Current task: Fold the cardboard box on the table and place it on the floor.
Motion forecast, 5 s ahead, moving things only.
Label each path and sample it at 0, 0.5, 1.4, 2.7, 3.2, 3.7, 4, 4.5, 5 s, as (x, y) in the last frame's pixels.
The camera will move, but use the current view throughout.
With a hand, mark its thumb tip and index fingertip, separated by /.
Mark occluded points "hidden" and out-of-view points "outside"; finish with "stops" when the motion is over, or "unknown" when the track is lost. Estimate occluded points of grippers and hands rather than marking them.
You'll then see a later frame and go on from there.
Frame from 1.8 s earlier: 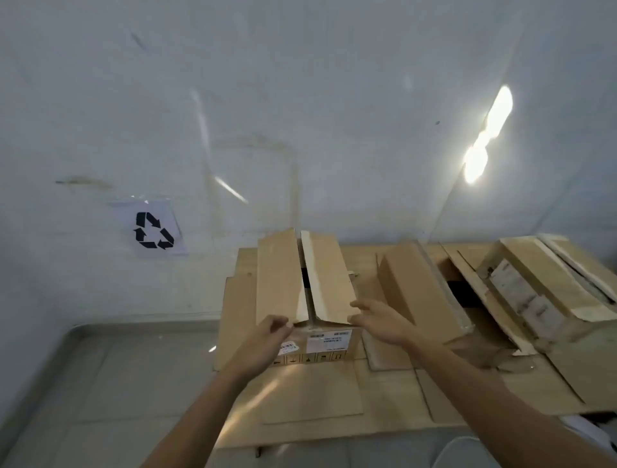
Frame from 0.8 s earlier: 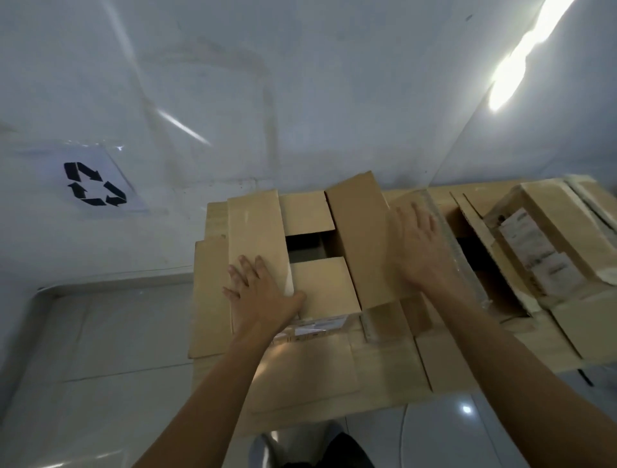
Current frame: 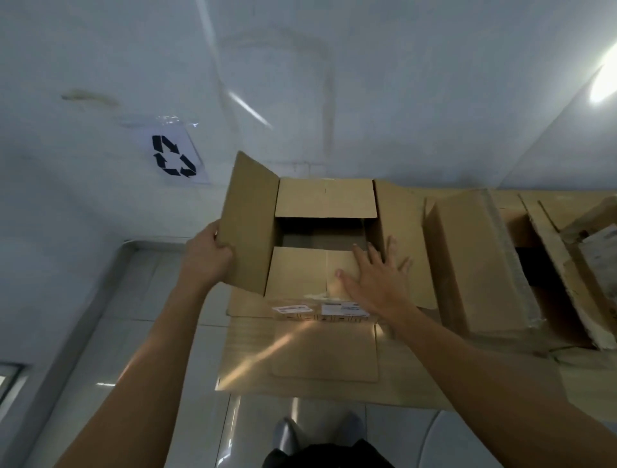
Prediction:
tan PICO cardboard box: (323, 246) (321, 250) (326, 263) (318, 242) (310, 255) (313, 241) (308, 230) (319, 244) (317, 254)
left hand: (230, 242)/(226, 219) (264, 232)/(259, 252) (289, 293)/(255, 256) (232, 254)/(232, 256) (270, 223)/(265, 218) (268, 224)/(271, 199) (231, 213)/(256, 208) (295, 200)/(281, 213) (340, 196)/(345, 206)
right hand: (339, 269)/(356, 243) (369, 233)/(365, 226) (350, 250)/(360, 223) (400, 177)/(410, 196) (373, 173)/(378, 195) (384, 181)/(371, 195) (400, 164)/(389, 173) (397, 177)/(360, 194) (359, 180)/(340, 194)

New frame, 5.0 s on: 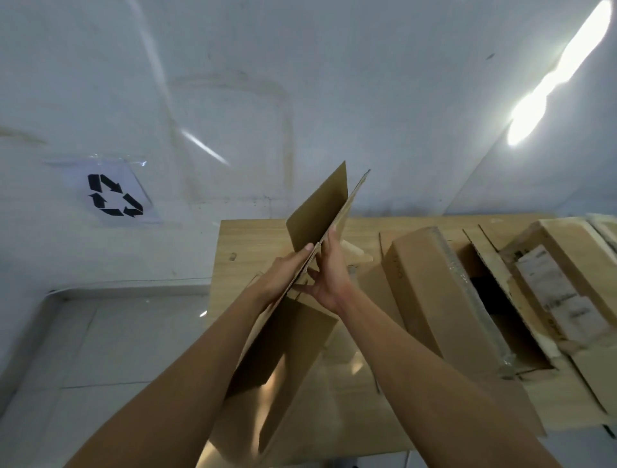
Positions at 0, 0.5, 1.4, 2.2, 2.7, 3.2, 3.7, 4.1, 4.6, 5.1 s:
tan PICO cardboard box: (294, 304) (296, 306) (310, 264) (298, 297) (299, 303) (249, 294) (93, 347) (24, 341) (82, 367) (142, 372)
left hand: (315, 243)/(318, 250) (319, 235)/(309, 224) (238, 319)/(248, 338) (214, 356)/(197, 343) (209, 365)/(206, 351) (131, 363)/(122, 344) outside outside (29, 442)/(33, 434) (86, 427)/(88, 417)
right hand: (332, 226)/(311, 237) (324, 201)/(288, 230) (356, 220)/(340, 222) (408, 200)/(400, 215) (360, 228)/(360, 226) (330, 228)/(334, 223) (188, 271)/(191, 264) (138, 263)/(138, 262) (108, 351)/(115, 349) (176, 353)/(178, 348)

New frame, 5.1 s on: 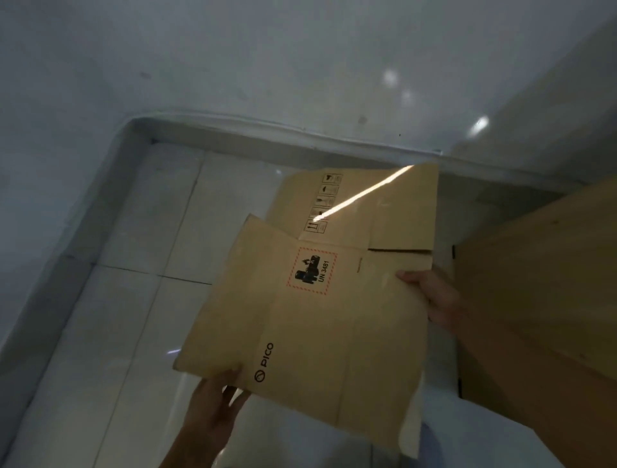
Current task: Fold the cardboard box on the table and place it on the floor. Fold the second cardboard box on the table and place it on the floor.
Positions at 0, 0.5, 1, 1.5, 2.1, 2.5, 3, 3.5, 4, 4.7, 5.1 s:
tan PICO cardboard box: (323, 294) (321, 273) (321, 270) (318, 267) (358, 255) (358, 255) (358, 255) (358, 255) (358, 255) hidden hidden
left hand: (242, 377)/(237, 354) (273, 339)/(268, 341) (278, 332)/(274, 342) (295, 351)/(294, 363) (313, 319)/(299, 337) unknown
right hand: (395, 276)/(392, 266) (382, 309)/(396, 296) (390, 304)/(396, 285) (382, 301)/(396, 282) (485, 273)/(493, 259) unknown

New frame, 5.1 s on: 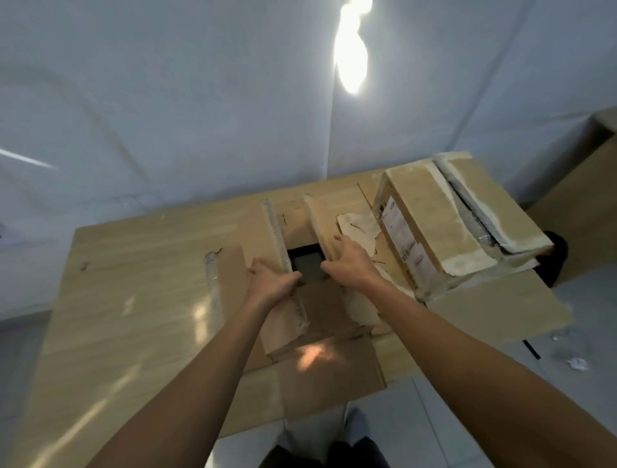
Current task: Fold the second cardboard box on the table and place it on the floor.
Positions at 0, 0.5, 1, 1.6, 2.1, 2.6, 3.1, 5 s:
brown box with clear tape: (308, 280) (309, 273) (299, 275) (306, 287) (291, 282) (285, 297) (281, 287) (272, 265)
left hand: (301, 272)/(255, 259) (266, 265)/(262, 258) (257, 302)/(227, 291) (282, 301)/(239, 296) (275, 324)/(224, 300) (244, 335)/(209, 351) (217, 348)/(220, 340) (295, 235)/(255, 211)
right hand: (324, 262)/(338, 234) (329, 278)/(341, 242) (319, 292)/(334, 262) (354, 332)/(332, 291) (309, 340)/(323, 330) (320, 227)/(311, 208) (328, 192)/(358, 197) (263, 174)/(280, 158)

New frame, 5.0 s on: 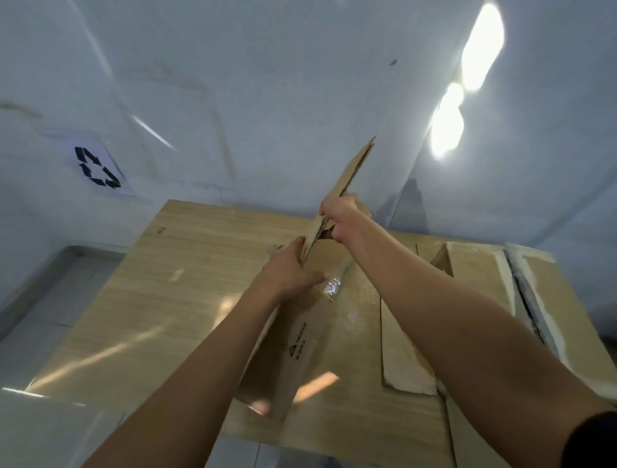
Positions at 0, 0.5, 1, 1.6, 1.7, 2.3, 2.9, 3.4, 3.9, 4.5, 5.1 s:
brown box with clear tape: (304, 290) (282, 252) (275, 248) (220, 265) (178, 272) outside outside (38, 281) (119, 319) (132, 317) (108, 305)
left hand: (329, 270)/(303, 235) (249, 231)/(254, 232) (248, 228)/(259, 229) (168, 269)/(177, 258) (116, 287)/(133, 277) outside outside (12, 283)/(11, 288) (101, 315)/(104, 318) (109, 314)/(111, 315) (83, 304)/(86, 304)
right hand: (322, 206)/(344, 197) (309, 255)/(340, 247) (262, 273)/(300, 237) (283, 251)/(311, 249) (267, 248)/(270, 259) (57, 277)/(63, 280) outside (86, 284)/(86, 288) (149, 321)/(154, 323) (160, 318)/(170, 322) (131, 310)/(141, 309)

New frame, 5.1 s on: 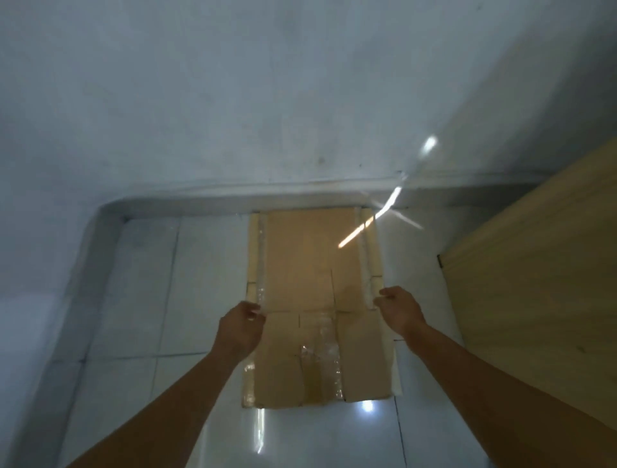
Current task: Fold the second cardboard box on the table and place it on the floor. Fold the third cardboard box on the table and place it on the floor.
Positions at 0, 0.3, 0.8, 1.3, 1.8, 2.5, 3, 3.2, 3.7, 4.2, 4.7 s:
right hand: (376, 299)/(380, 292) (530, 260)/(510, 247) unknown

